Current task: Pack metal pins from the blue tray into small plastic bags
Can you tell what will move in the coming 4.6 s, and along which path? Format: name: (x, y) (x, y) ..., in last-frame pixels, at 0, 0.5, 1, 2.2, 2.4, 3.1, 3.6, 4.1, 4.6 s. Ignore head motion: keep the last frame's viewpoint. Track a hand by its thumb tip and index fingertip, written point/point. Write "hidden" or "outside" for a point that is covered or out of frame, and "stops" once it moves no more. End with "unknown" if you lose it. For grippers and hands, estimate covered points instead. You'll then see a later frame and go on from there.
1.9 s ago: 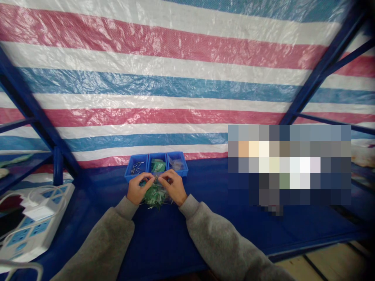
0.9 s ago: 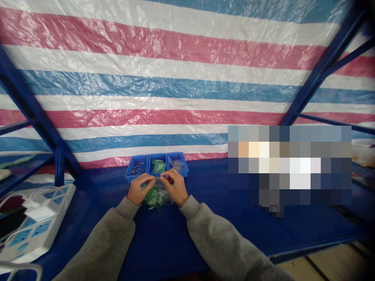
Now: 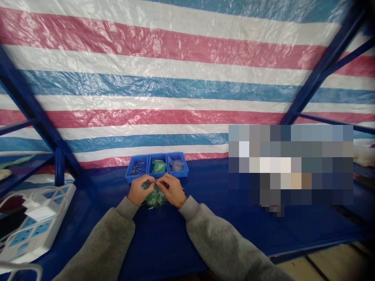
left hand: (154, 184)/(155, 183) (153, 178)/(151, 173) (150, 174)/(154, 175) (157, 182)/(157, 182) (155, 181)/(155, 180) (152, 180)/(153, 178) (152, 179)/(152, 179) (152, 178)/(152, 184) (157, 182)/(157, 179)
right hand: (158, 183)/(157, 186) (163, 182)/(159, 175) (161, 180)/(159, 181) (162, 180)/(159, 181) (162, 180)/(159, 177) (161, 180)/(158, 179) (164, 178)/(159, 176) (160, 182)/(157, 181) (163, 178)/(160, 177)

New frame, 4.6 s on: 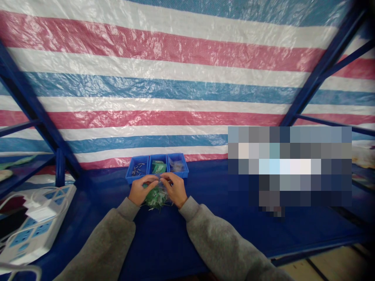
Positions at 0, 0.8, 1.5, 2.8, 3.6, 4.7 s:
left hand: (157, 183)/(157, 180) (155, 181)/(155, 181) (157, 184)/(159, 182) (158, 184)/(156, 184) (158, 185)/(155, 185) (149, 174)/(148, 187)

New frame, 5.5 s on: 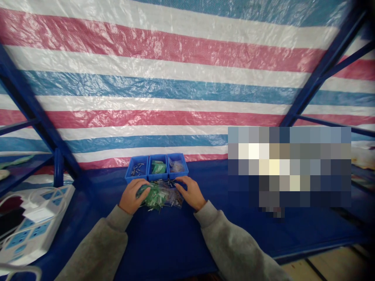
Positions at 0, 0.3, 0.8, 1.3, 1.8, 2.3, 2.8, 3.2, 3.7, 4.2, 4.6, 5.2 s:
small clear plastic bag: hidden hidden hidden hidden hidden hidden (169, 188) (167, 185) (165, 179) (163, 181) stops
small metal pin: hidden hidden hidden hidden hidden (155, 170) (154, 174) (152, 174) (151, 173) (158, 176) stops
left hand: (149, 189)/(148, 185) (154, 208)/(150, 184) (156, 204)/(155, 185) (155, 201)/(155, 185) (154, 193)/(153, 181) (156, 171)/(158, 172) (155, 176)/(157, 175) (153, 176)/(154, 176) (150, 175)/(151, 173) (155, 181)/(156, 177) stops
right hand: (176, 184)/(175, 179) (167, 211)/(170, 183) (160, 205)/(166, 184) (160, 202)/(164, 184) (160, 202)/(166, 183) (172, 184)/(175, 182) (172, 185)/(174, 184) (171, 181)/(171, 181) (165, 172)/(164, 175) (164, 176)/(163, 179) stops

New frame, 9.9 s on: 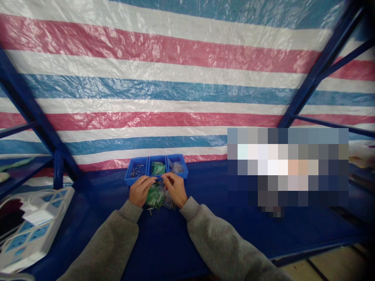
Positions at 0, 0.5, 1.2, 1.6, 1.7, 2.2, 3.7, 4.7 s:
left hand: (153, 183)/(157, 179) (153, 182)/(154, 179) (152, 182)/(152, 190) (153, 183)/(156, 180) (151, 182)/(155, 177) (150, 181)/(155, 174) (152, 181)/(153, 181) (150, 180)/(150, 181)
right hand: (164, 177)/(162, 180) (158, 184)/(156, 186) (160, 181)/(160, 185) (162, 179)/(161, 187) (162, 178)/(161, 185) (163, 178)/(161, 185) (161, 180)/(160, 181) (163, 178)/(160, 184)

